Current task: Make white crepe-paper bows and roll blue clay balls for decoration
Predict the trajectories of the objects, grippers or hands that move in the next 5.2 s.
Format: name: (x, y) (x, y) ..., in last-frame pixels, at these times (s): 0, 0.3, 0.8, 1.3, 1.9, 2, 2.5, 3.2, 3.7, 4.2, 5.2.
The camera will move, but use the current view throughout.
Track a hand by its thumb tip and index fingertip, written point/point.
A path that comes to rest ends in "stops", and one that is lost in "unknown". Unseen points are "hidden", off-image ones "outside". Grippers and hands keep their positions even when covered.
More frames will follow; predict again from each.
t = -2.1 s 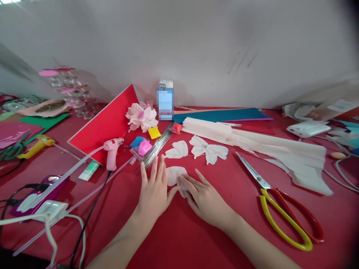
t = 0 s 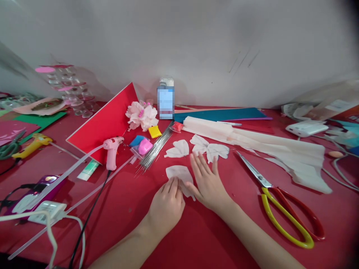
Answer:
left hand: (179, 194)/(181, 183) (178, 196)/(180, 183) (177, 196)/(180, 183) (177, 195)/(181, 182) (176, 189)/(177, 191) (182, 196)/(182, 192) (186, 194)/(190, 193) (180, 198)/(186, 197) (187, 198)/(185, 196) (181, 195)/(187, 196) (179, 192)/(185, 196)
right hand: (182, 183)/(184, 159) (180, 185)/(182, 159) (183, 179)/(182, 160) (197, 171)/(196, 156) (208, 182)/(199, 176) (207, 170)/(200, 165) (209, 153)/(203, 153) (208, 177)/(197, 175) (212, 174)/(203, 170) (211, 175)/(204, 173) (217, 174)/(214, 177)

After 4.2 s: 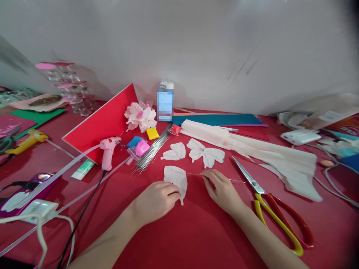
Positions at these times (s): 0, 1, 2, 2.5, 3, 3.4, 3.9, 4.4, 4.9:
right hand: (206, 179)/(199, 177) (212, 179)/(209, 182) stops

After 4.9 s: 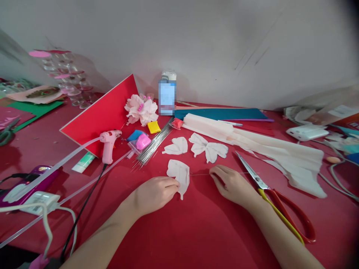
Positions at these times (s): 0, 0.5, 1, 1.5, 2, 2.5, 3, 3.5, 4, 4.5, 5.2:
white crepe-paper petal piece: (179, 176) (180, 176) (180, 175) (181, 174) (180, 170) (180, 171) (180, 171) (180, 171) (182, 176) (183, 175) (171, 179)
thin metal wire: (217, 174) (216, 174) (213, 177) (213, 179) (215, 177) (218, 175) (217, 175) (217, 175) (216, 175) (215, 176) (207, 176)
left hand: (174, 189)/(179, 192) (174, 190)/(179, 193) (184, 202)/(184, 186) (183, 193)/(184, 190) (179, 182)/(186, 182) (178, 182)/(184, 183) (178, 183)/(184, 183) (179, 183)/(184, 184) (190, 187)/(183, 187) (178, 180)/(180, 184) (169, 189)/(182, 184)
right hand: (214, 175)/(210, 177) (213, 176)/(210, 178) (208, 179)/(204, 181) (209, 181)/(205, 184) (213, 179)/(208, 181) (216, 176)/(212, 178) (215, 176)/(211, 178) (216, 176)/(212, 178) (214, 176)/(210, 179) (214, 177)/(210, 180) (204, 177)/(197, 177)

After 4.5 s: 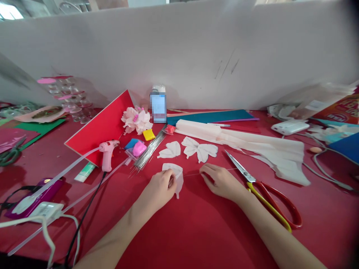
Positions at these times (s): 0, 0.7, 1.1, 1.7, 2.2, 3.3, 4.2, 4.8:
white crepe-paper petal piece: (176, 176) (165, 179) (167, 177) (172, 175) (169, 175) (167, 180) (170, 175) (170, 174)
thin metal wire: (205, 173) (199, 174) (201, 175) (205, 173) (204, 173) (192, 171) (188, 169) (185, 166)
left hand: (172, 181)/(173, 184) (163, 188)/(175, 183) (170, 190)/(179, 186) (172, 189)/(180, 185) (169, 186)/(179, 182) (173, 163)/(174, 160) (165, 167)/(165, 170) (166, 166)/(165, 170)
right hand: (204, 175)/(201, 178) (195, 175)/(190, 176) (199, 176)/(193, 178) (202, 175)/(197, 176) (201, 175)/(196, 176) (185, 172)/(182, 174) (184, 170)/(180, 172) (182, 165)/(178, 168)

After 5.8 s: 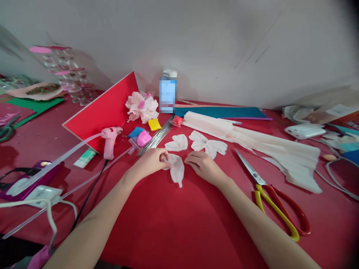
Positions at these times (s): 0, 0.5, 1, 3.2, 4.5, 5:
thin metal wire: (192, 164) (191, 163) (191, 158) (208, 164) (189, 143) (190, 127)
scissors with yellow and red handles: (266, 191) (266, 191) (266, 191) (266, 191) (267, 194) (240, 196)
left hand: (173, 166)/(166, 162) (173, 166)/(166, 162) (172, 167)/(164, 159) (199, 167)/(199, 160) (180, 156)/(180, 157) (175, 150)/(175, 150)
right hand: (190, 161)/(184, 165) (189, 161)/(183, 165) (188, 158)/(184, 161) (215, 161)/(217, 170) (274, 202)/(274, 198) unknown

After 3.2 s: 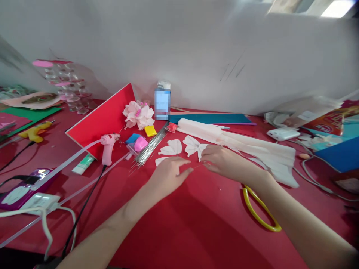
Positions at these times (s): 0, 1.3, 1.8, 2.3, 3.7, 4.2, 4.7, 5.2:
thin metal wire: (200, 164) (182, 146) (182, 132) (186, 137) (191, 152) (195, 157) (200, 159) hidden
scissors with yellow and red handles: (252, 192) (252, 190) (228, 192) (195, 194) hidden (190, 199) (202, 187) (210, 178)
left hand: (191, 168)/(192, 162) (174, 158)/(175, 159) (169, 153)/(170, 153) (167, 153)/(168, 154) (166, 162)/(174, 157) (168, 166)/(177, 161) (171, 169)/(180, 163) (171, 153)/(176, 152)
right hand: (206, 162)/(208, 170) (259, 197)/(260, 194) unknown

